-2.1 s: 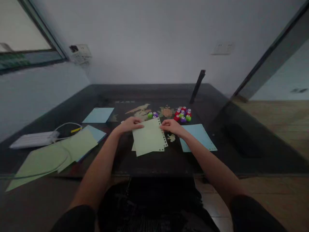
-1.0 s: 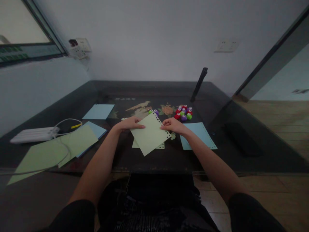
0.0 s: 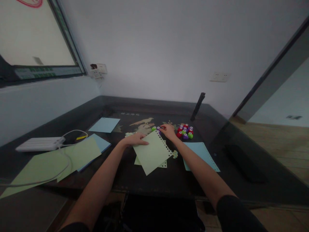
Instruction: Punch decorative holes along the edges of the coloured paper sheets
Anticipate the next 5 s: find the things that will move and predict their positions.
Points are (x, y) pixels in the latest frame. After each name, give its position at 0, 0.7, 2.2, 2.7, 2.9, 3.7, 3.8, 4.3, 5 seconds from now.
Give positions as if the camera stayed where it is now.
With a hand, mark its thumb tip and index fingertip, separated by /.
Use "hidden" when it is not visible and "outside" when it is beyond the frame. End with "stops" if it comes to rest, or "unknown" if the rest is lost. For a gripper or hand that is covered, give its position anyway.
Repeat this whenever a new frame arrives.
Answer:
light green punched paper sheet: (152, 152) (153, 149) (159, 141) (159, 142) (159, 142) (159, 143) (159, 143) (160, 144) (163, 145)
purple craft punch: (158, 130) hidden (179, 149) stops
left hand: (149, 144)/(148, 145) (150, 143)/(149, 143) (153, 138)/(152, 137) (154, 139)/(153, 138) (154, 139)/(153, 138) (155, 139)/(154, 138) (155, 139)/(154, 138) (156, 140)/(155, 139) (158, 142)/(157, 141)

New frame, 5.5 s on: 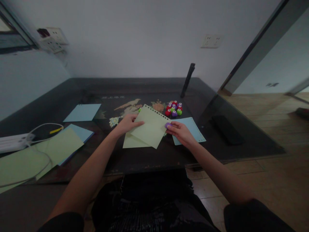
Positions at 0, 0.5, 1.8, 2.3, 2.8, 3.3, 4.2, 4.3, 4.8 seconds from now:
light green punched paper sheet: (151, 126) (151, 126) (152, 127) (152, 127) (153, 127) (152, 127) (147, 122) (145, 121) (144, 120)
left hand: (144, 123)/(144, 122) (145, 124)/(144, 123) (145, 125)/(144, 125) (145, 125)/(145, 124) (146, 125)/(146, 124) (146, 125)/(145, 125) (140, 119)/(138, 120) (139, 118)/(137, 119) (138, 118)/(137, 118)

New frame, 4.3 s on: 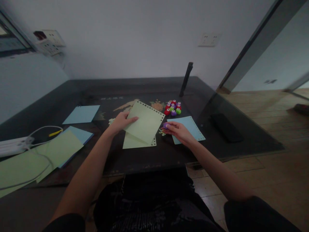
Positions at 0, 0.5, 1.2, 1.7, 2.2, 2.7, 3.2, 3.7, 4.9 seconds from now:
light green punched paper sheet: (144, 121) (143, 121) (144, 123) (145, 125) (145, 126) (146, 127) (147, 132) (153, 130) (188, 128)
purple craft punch: (166, 126) (167, 126) (171, 123) (170, 118) (162, 103) (163, 105) stops
left hand: (138, 119)/(137, 119) (137, 118)/(136, 119) (138, 119)/(137, 121) (139, 121)/(139, 122) (139, 121)/(140, 121) (140, 122)/(140, 122) (142, 125)/(143, 125) (142, 123)/(140, 124) (175, 147)/(179, 137)
right hand: (166, 125)/(165, 125) (168, 122)/(166, 125) (168, 125)/(168, 119) (169, 118)/(168, 117) (161, 104)/(161, 102) (162, 105)/(163, 105) (149, 118)/(150, 117) (159, 120)/(161, 119) (192, 122)/(193, 121)

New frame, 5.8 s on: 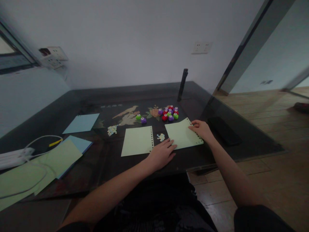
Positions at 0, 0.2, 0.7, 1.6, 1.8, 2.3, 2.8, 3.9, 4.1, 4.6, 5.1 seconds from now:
light green punched paper sheet: (138, 140) (138, 140) (138, 140) (138, 140) (138, 140) (138, 140) (137, 137) (143, 123) (153, 112) (162, 113) (162, 113)
left hand: (175, 154)/(177, 147) (174, 154)/(178, 147) (157, 134)/(160, 131) (136, 135)/(136, 127) (136, 135)/(136, 128) (134, 133)/(135, 127) (131, 125)/(130, 121) (131, 122)/(133, 124) (133, 125)/(134, 124) (136, 121)/(137, 117) (139, 120)/(141, 114)
right hand: (189, 127)/(190, 125) (190, 128)/(190, 123) (185, 120)/(183, 121) (147, 133)/(148, 127) (147, 133)/(148, 126) (148, 133)/(147, 126) (149, 125)/(153, 124) (153, 125)/(157, 126) (160, 117)/(162, 119) (168, 119)/(170, 120) (168, 119)/(169, 120)

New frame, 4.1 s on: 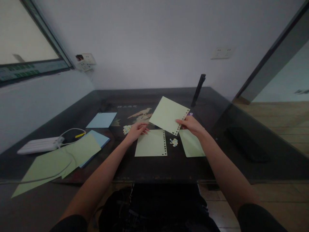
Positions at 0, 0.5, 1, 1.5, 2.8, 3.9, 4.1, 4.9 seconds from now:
light green punched paper sheet: (169, 115) (178, 117) (178, 118) (181, 114) (183, 109) (180, 110) (177, 113) (173, 115)
green craft punch: hidden (152, 119) (152, 119) (157, 118) (172, 130) stops
left hand: (148, 126)/(148, 125) (150, 122)/(150, 119) (153, 122)/(154, 116) (161, 120)/(159, 120) (174, 133)/(173, 128) (174, 133)/(171, 129) (175, 133)/(171, 132) (175, 134)/(172, 134)
right hand: (175, 121)/(176, 123) (183, 124)/(184, 125) (182, 124)/(183, 124) (183, 122)/(184, 123) (183, 120)/(184, 121) (182, 120)/(183, 121) (180, 122)/(181, 121) (175, 127)/(175, 128)

